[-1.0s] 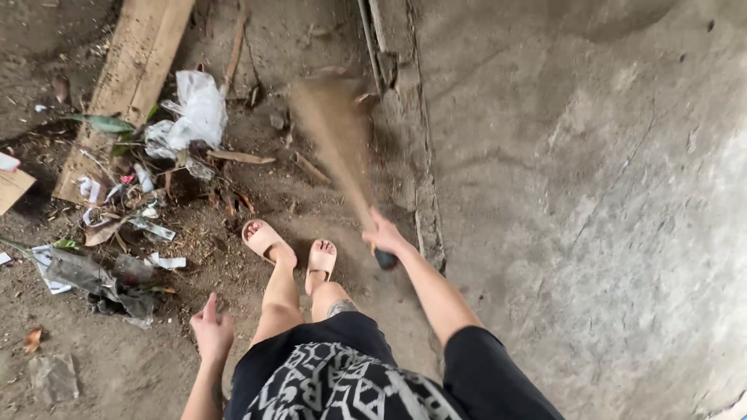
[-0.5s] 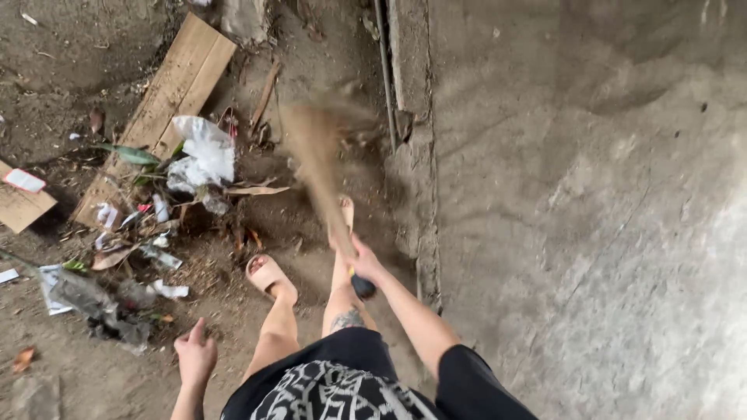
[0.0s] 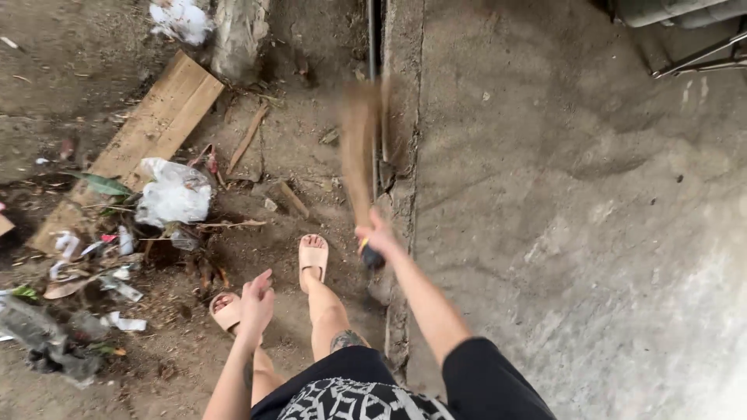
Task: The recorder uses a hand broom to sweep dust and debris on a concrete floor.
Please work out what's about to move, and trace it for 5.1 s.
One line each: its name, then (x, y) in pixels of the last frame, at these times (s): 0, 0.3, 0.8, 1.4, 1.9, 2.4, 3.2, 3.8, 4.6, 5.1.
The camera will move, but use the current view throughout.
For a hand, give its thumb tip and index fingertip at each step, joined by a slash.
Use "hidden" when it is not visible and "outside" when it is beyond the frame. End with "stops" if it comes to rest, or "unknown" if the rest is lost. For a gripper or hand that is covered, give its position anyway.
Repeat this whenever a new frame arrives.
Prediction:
stick hand broom with black handle: (363, 169) (341, 153) (361, 160) (405, 80) (455, 146) (418, 249) (355, 323) (306, 367) (206, 380) (178, 285)
left hand: (269, 292)/(268, 271) (256, 305)/(256, 284) (249, 305)/(249, 291) (241, 304)/(242, 285) (245, 306)/(247, 289) (248, 327)/(250, 308) outside/(151, 401) outside outside outside
right hand: (356, 231)/(374, 207) (376, 221)/(378, 193) (402, 225)/(406, 203) (421, 137)/(430, 105) (502, 206)/(499, 167) (446, 306)/(443, 274) (331, 377)/(344, 362) outside/(327, 395) outside (159, 357)/(171, 348)

